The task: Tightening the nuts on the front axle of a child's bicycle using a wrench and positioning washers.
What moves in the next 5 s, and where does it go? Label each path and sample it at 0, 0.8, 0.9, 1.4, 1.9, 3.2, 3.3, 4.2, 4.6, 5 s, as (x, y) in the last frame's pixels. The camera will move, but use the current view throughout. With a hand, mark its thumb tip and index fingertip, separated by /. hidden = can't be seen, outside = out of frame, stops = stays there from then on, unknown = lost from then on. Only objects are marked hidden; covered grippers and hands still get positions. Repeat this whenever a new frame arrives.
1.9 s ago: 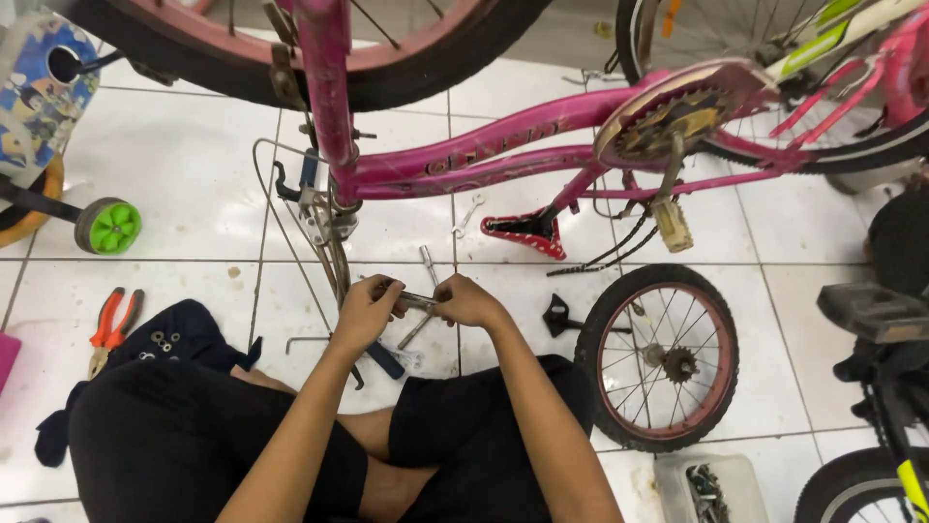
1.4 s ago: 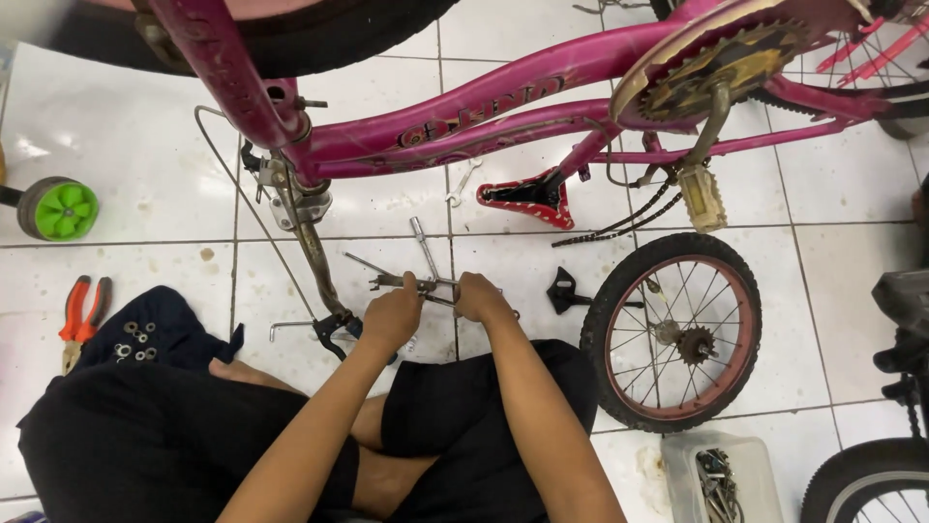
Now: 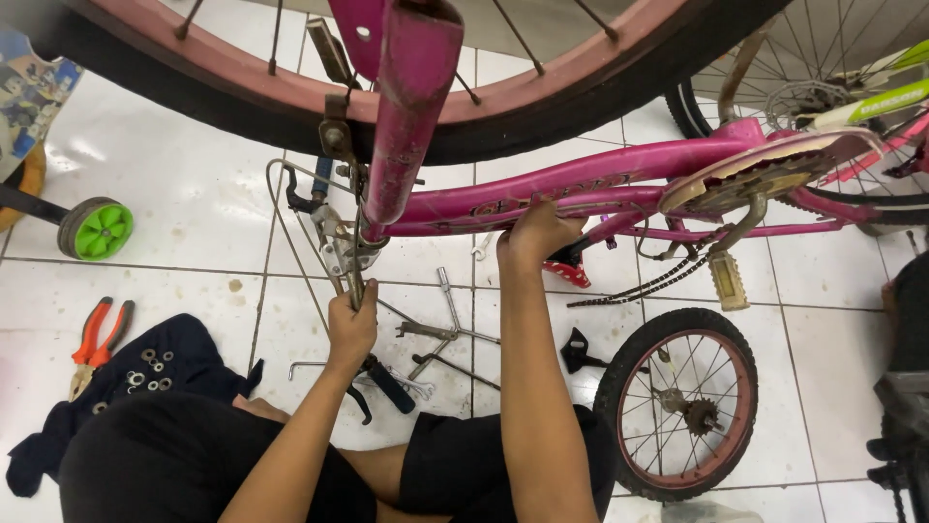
pink child's bicycle: (486, 206) (460, 164) (464, 150) (467, 121) (487, 108) (476, 130) (455, 138) (356, 159) (327, 142) (324, 145)
left hand: (367, 281)/(373, 320) (380, 289)/(377, 321) (391, 346)/(359, 322) (392, 324)/(387, 238) (415, 313)/(375, 249) (455, 328)/(405, 274) (458, 337)/(408, 282) (453, 337)/(396, 300) (456, 336)/(393, 298) (467, 312)/(402, 284)
right hand: (542, 190)/(572, 187) (492, 164)/(498, 158) (483, 169)/(486, 166) (391, 179)/(421, 191) (410, 166)/(469, 129) (545, 199)/(549, 169) (530, 167)/(534, 141) (449, 237)/(498, 166) (420, 221)/(474, 168) (412, 198)/(431, 168)

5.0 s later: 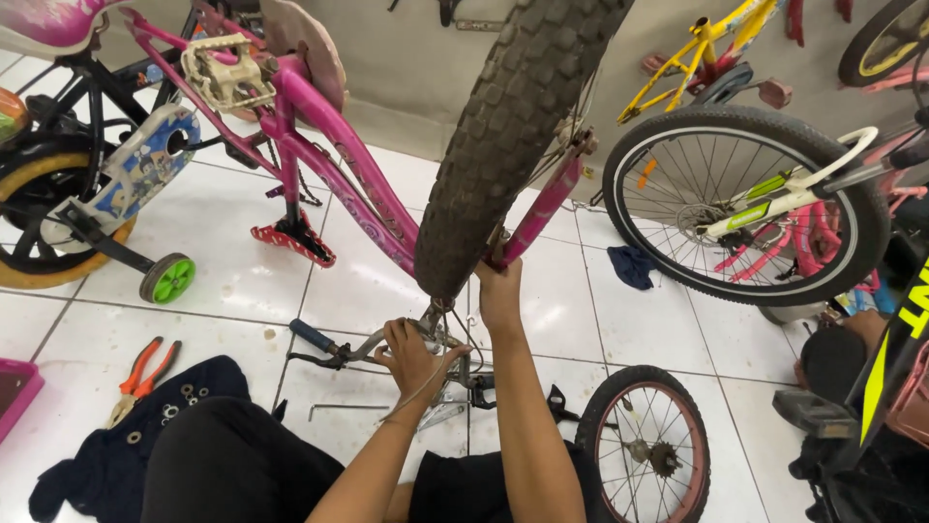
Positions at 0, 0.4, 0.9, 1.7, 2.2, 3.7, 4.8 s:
pink child's bicycle: (385, 215) (387, 210) (386, 203) (387, 211) (382, 203) (383, 207) (420, 217)
left hand: (474, 349)/(419, 327) (442, 504)/(448, 473) (437, 205)/(436, 204) (402, 313)/(402, 343) (410, 328)/(413, 362) (461, 347)/(452, 361) (491, 264)/(459, 198)
right hand: (455, 248)/(468, 229) (481, 240)/(481, 224) (476, 247)/(501, 217) (593, 139)/(551, 161) (619, 137)/(562, 150) (637, 255)/(753, 204) (690, 230)/(746, 229)

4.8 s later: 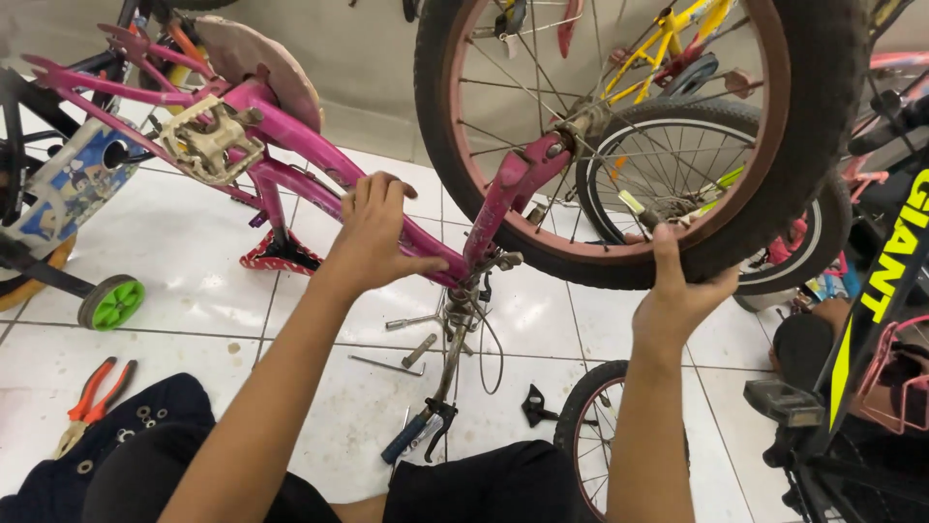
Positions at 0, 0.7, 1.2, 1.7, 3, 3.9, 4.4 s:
pink child's bicycle: (380, 218) (375, 204) (383, 215) (389, 210) (76, 213) stops
left hand: (447, 267)/(411, 199) (469, 276)/(436, 227) (501, 261)/(485, 231) (539, 208)/(503, 142) (270, 304)/(271, 310) (117, 439)/(106, 437) (120, 427)/(116, 423)
right hand: (643, 225)/(700, 222) (697, 191)/(753, 192) (703, 195)/(760, 189) (701, 209)/(763, 195) (395, 302)/(411, 313) (168, 402)/(152, 401) (173, 410)/(169, 406)

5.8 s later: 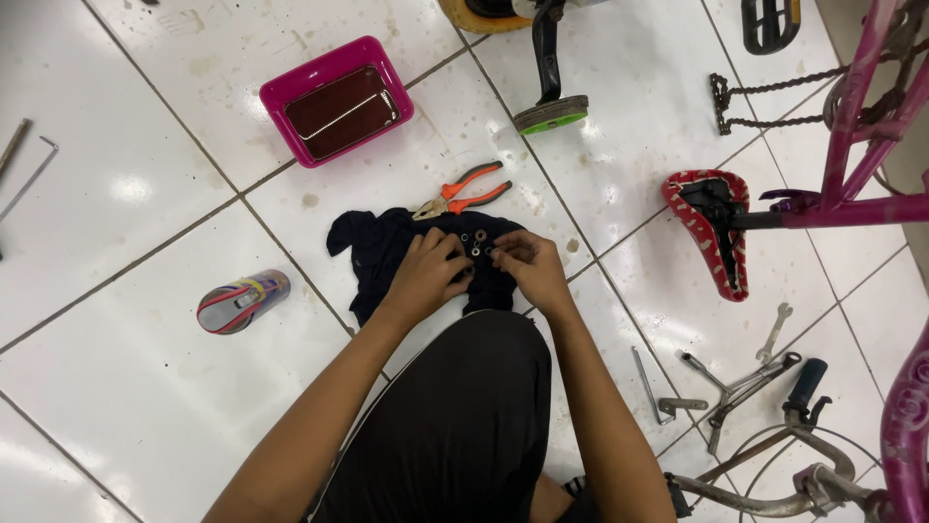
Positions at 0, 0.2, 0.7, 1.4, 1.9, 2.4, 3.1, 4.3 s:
small metal washer: hidden hidden hidden hidden (499, 243) (509, 253) (635, 356) outside
metal axle nut: hidden hidden hidden hidden (467, 244) (484, 249) (630, 370) outside
left hand: (469, 279)/(467, 267) (465, 269)/(466, 260) (448, 270)/(447, 241) (455, 264)/(459, 241) (467, 263)/(470, 239) (479, 267)/(488, 241) (620, 382)/(647, 361) outside
right hand: (495, 256)/(496, 243) (497, 255)/(497, 244) (494, 250)/(486, 228) (488, 252)/(482, 237) (501, 244)/(499, 232) (510, 253)/(512, 241) (636, 363)/(649, 344) outside

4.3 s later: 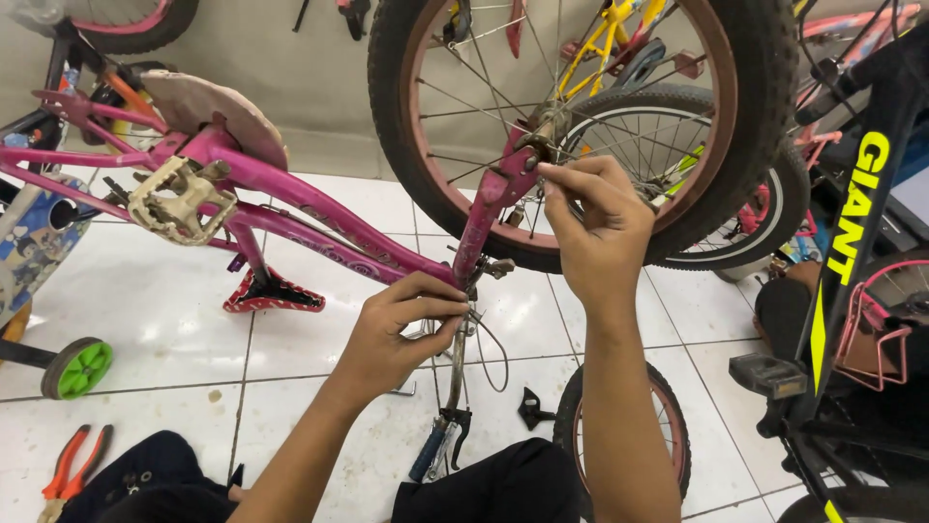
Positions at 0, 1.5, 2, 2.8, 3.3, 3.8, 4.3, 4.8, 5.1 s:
metal axle nut: (467, 307) (531, 172) (530, 171) (532, 181) (530, 161) stops
left hand: (459, 322)/(468, 306) (530, 183)/(533, 161) (529, 185)/(532, 158) (534, 201)/(537, 173) (508, 202)/(490, 177) (505, 204)/(493, 182) stops
right hand: (545, 183)/(543, 165) (561, 138)/(558, 150) (545, 171)/(546, 149) (520, 195)/(534, 178) (524, 167)/(529, 154) (513, 158)/(529, 143) (514, 164)/(518, 159) (508, 161)/(522, 152) (511, 188)/(548, 149)

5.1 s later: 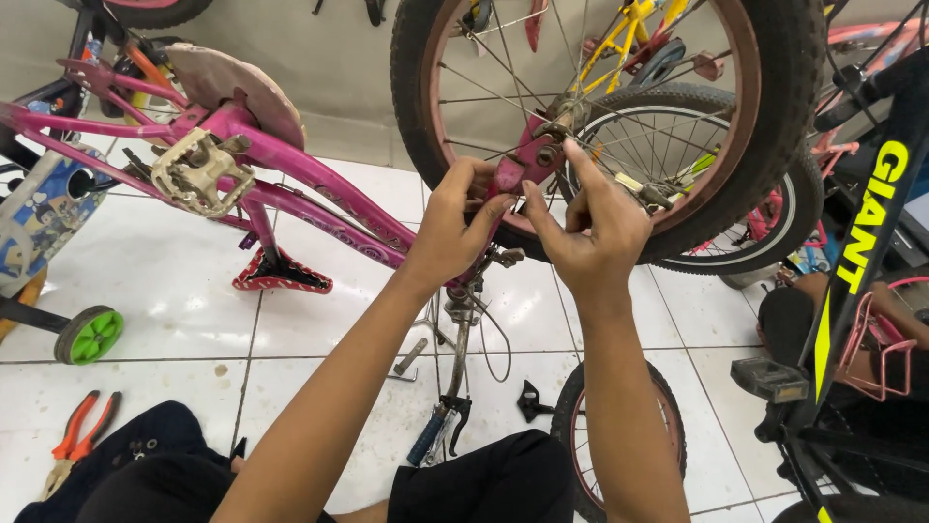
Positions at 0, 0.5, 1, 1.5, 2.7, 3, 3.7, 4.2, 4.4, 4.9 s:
pink child's bicycle: (351, 218) (351, 218) (351, 218) (357, 221) (362, 238) (356, 246) (358, 250) (356, 245) (354, 244) (348, 251)
left hand: (516, 195)/(504, 177) (515, 194)/(502, 176) (445, 214)/(443, 205) (382, 258)/(380, 214) (370, 247)/(373, 231) (370, 260)/(371, 244) (372, 254)/(367, 243) (375, 250)/(369, 236) (379, 260)/(390, 236) (405, 367)/(416, 355)
right hand: (528, 182)/(568, 144) (547, 210)/(543, 234) (560, 263)/(541, 290) (443, 273)/(461, 267) (464, 259)/(476, 244) (463, 261)/(479, 245) (467, 257)/(477, 241) (457, 262)/(486, 240) (456, 294)/(490, 287) (408, 350)/(427, 319)

